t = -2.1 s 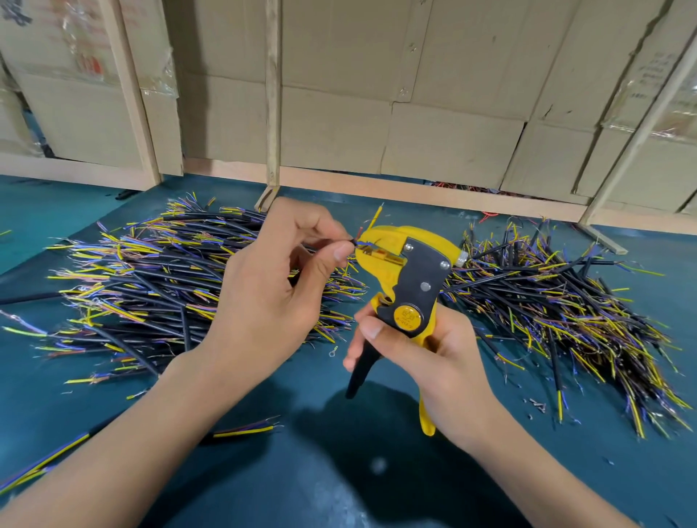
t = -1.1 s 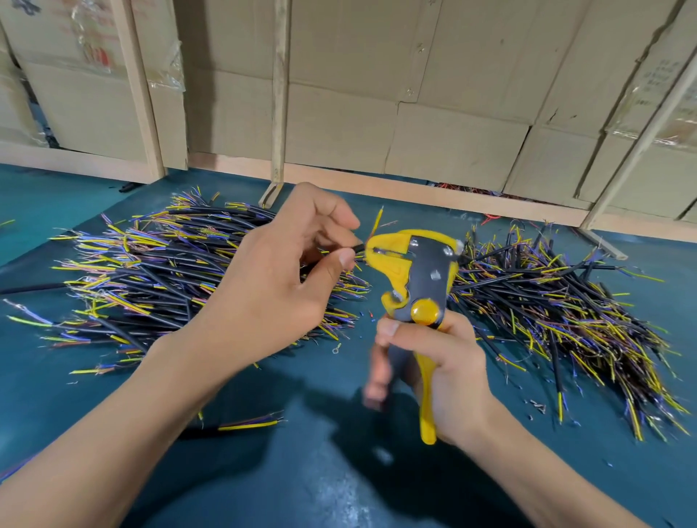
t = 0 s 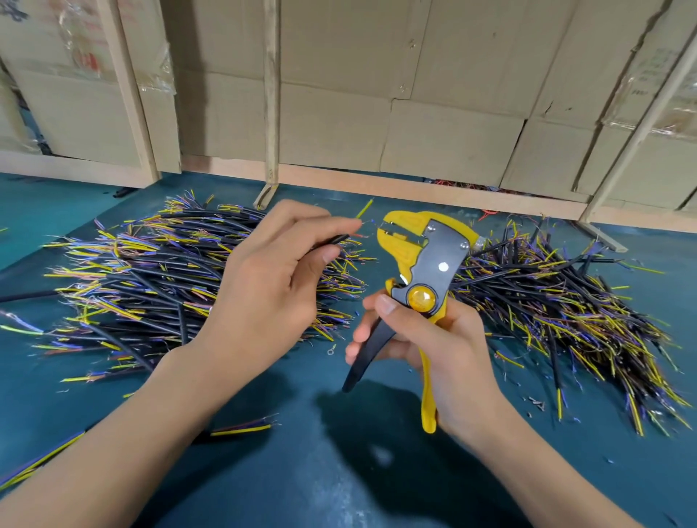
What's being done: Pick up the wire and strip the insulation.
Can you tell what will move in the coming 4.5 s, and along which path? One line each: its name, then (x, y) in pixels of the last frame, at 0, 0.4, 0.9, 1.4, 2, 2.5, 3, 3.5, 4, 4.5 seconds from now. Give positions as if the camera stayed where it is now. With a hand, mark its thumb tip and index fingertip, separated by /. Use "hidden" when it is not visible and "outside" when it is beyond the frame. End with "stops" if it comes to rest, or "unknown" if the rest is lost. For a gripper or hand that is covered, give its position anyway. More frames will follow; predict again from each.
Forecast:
yellow and black wire stripper: (420, 297) (420, 298) (412, 304) (409, 307) (410, 301) (408, 304) (411, 304) (413, 310) (420, 305) (423, 305)
black cable with colored cores: (308, 250) (306, 248) (307, 247) (310, 252) (302, 244) (306, 252) (308, 259) (307, 265) (292, 229) hidden
left hand: (323, 243)/(348, 218) (321, 237)/(346, 214) (319, 237)/(342, 210) (316, 245)/(346, 219) (320, 233)/(341, 205) (324, 240)/(348, 213) (345, 247)/(347, 200) (343, 255)/(349, 215) (327, 217)/(329, 179) (442, 238)/(471, 206)
right hand: (380, 303)/(370, 320) (379, 306)/(368, 322) (375, 311)/(368, 322) (369, 313)/(362, 322) (369, 312)/(360, 327) (365, 313)/(358, 331) (368, 314)/(362, 334) (361, 328)/(365, 350) (387, 294)/(370, 308) (389, 298)/(379, 309)

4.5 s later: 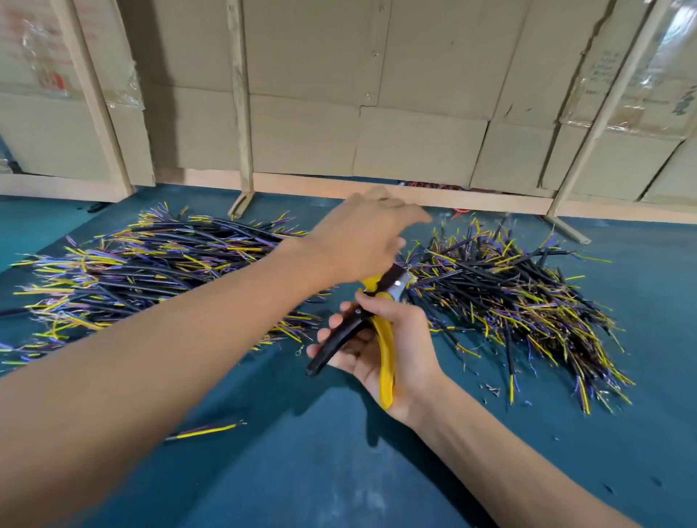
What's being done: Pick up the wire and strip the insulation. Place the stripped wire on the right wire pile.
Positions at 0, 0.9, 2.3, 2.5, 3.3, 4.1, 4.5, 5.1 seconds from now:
yellow and black wire stripper: (379, 305) (405, 278) (387, 288) (410, 279) (361, 309) stops
black cable with colored cores: hidden (310, 227) (306, 269) (300, 278) (234, 262) (234, 285) (231, 283) (226, 282)
left hand: (399, 240)/(425, 208) (314, 228)/(327, 237) (329, 304)/(331, 277) (335, 308)/(337, 308) (297, 255)/(283, 246) (288, 253)/(281, 259) unknown
right hand: (347, 300)/(338, 311) (377, 270)/(355, 282) (336, 319)/(342, 304) (355, 297)/(368, 283) (317, 326)/(312, 340) (321, 327)/(323, 343) stops

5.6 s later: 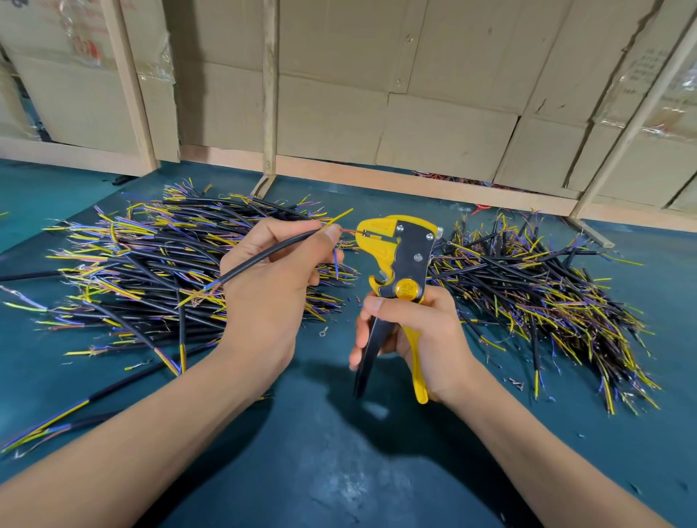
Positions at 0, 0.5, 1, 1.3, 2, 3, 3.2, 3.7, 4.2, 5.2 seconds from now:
yellow and black wire stripper: (406, 290) (408, 285) (398, 292) (400, 292) (440, 270) (553, 256) (563, 269) (439, 264) (416, 275) (456, 260)
black cable with colored cores: (270, 251) (258, 239) (268, 252) (272, 260) (293, 251) (495, 212) (580, 223) hidden hidden hidden
black cable with colored cores: hidden hidden hidden hidden hidden hidden hidden (352, 254) (324, 223) (357, 312)
left hand: (337, 229)/(327, 229) (318, 220)/(301, 220) (330, 226)/(312, 228) (336, 228)/(318, 228) (346, 246)/(333, 256) (313, 294)/(314, 268) (311, 294)/(319, 272) (354, 239)/(359, 236) (316, 210)/(327, 201) (374, 270)/(382, 283)
right hand: (363, 307)/(366, 324) (369, 293)/(362, 310) (362, 298)/(352, 312) (361, 297)/(354, 311) (390, 269)/(390, 277) (495, 244)/(506, 247) (525, 243)/(522, 243) (390, 271)/(394, 268) (361, 291)/(366, 284) (394, 271)/(412, 257)

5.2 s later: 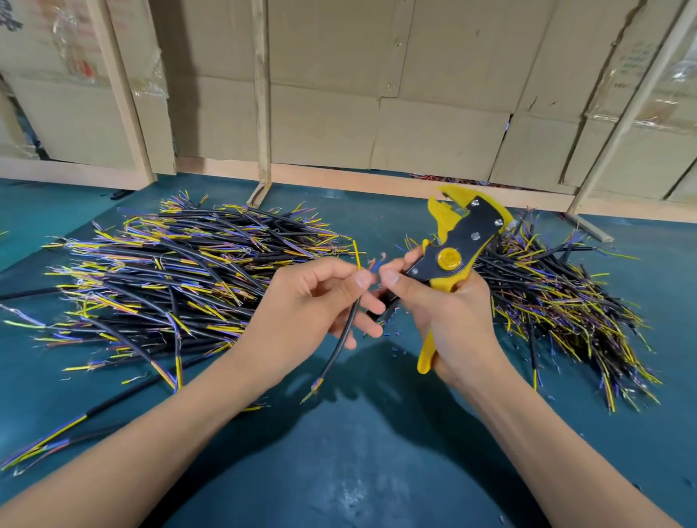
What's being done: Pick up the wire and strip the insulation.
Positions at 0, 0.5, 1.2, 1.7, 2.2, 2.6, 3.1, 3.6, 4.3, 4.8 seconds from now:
yellow and black wire stripper: (446, 262) (447, 260) (401, 288) (400, 294) (401, 290) (391, 292) (389, 293) (389, 296) (383, 299) (378, 306)
black cable with colored cores: (351, 318) (336, 308) (289, 265) (292, 263) (284, 257) (285, 259) (285, 263) (285, 264) (283, 257) (288, 262)
left hand: (366, 276)/(374, 288) (363, 269)/(371, 283) (319, 223)/(336, 230) (325, 229)/(343, 231) (321, 226)/(333, 239) (308, 231)/(315, 234) (310, 236)/(319, 233) (314, 238)/(318, 233) (320, 258)/(318, 251) (310, 276)/(310, 266)
right hand: (386, 276)/(403, 261) (389, 275)/(402, 262) (358, 302)/(350, 312) (352, 317)/(355, 328) (359, 310)/(357, 323) (350, 313)/(343, 327) (347, 310)/(339, 325) (346, 315)/(341, 331) (355, 321)/(353, 333) (348, 323)/(348, 342)

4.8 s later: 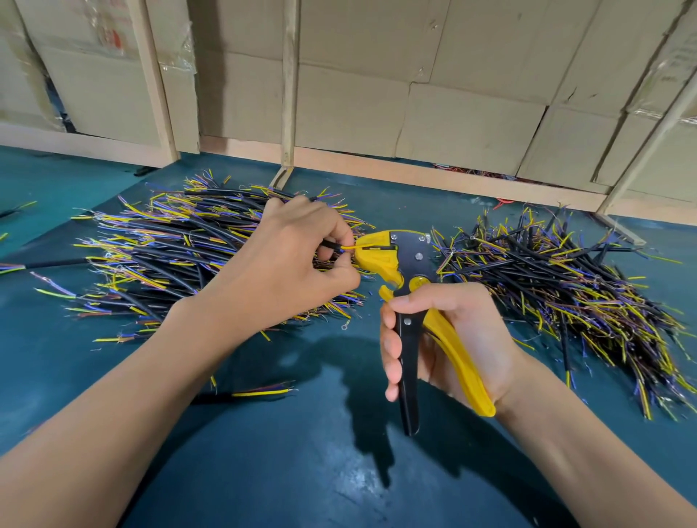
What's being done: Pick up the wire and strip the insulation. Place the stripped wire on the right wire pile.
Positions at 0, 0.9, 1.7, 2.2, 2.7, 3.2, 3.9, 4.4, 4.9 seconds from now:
yellow and black wire stripper: (417, 294) (421, 292) (462, 263) (463, 263) (567, 235) (637, 244) (437, 291) (488, 267) (481, 268)
black cable with colored cores: (321, 245) (317, 241) (315, 250) (332, 270) (425, 214) hidden hidden hidden hidden
black cable with colored cores: hidden hidden hidden hidden hidden (294, 250) (359, 269) (414, 269) (372, 213)
left hand: (343, 260)/(344, 250) (346, 253)/(346, 249) (359, 259)/(355, 250) (371, 278)/(368, 274) (320, 259)/(316, 230) (298, 251)/(299, 238) (381, 232)/(390, 198) (394, 288)/(403, 290) (371, 260)/(385, 247)
right hand: (386, 310)/(383, 330) (393, 312)/(392, 330) (407, 271)/(406, 264) (399, 278)/(409, 267) (494, 224)/(519, 222) (602, 227)/(602, 232) (373, 304)/(396, 296) (429, 257)/(437, 253) (425, 256)/(429, 260)

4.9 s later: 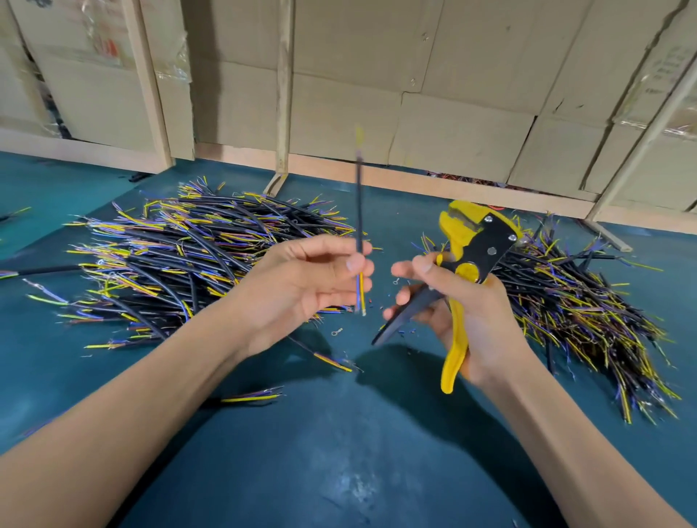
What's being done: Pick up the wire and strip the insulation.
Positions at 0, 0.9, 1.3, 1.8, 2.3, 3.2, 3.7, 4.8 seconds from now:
yellow and black wire stripper: (464, 277) (439, 291) (461, 284) (484, 274) (465, 277) (460, 282) (451, 281) (403, 288)
black cable with colored cores: (359, 223) (337, 244) (369, 309) (367, 302) (352, 302) (359, 289) (351, 270) (316, 242)
left hand: (358, 269)/(372, 256) (321, 219)/(331, 214) (382, 278)/(399, 241) (385, 287)/(410, 258) (386, 276)/(403, 271) (368, 254)/(368, 263) (354, 236)/(354, 242) (332, 212)/(327, 211)
right hand: (411, 265)/(415, 269) (385, 320)/(398, 301) (403, 274)/(408, 272) (422, 265)/(437, 262) (401, 280)/(417, 264) (391, 282)/(416, 263) (420, 277)/(408, 278) (378, 294)/(352, 302)

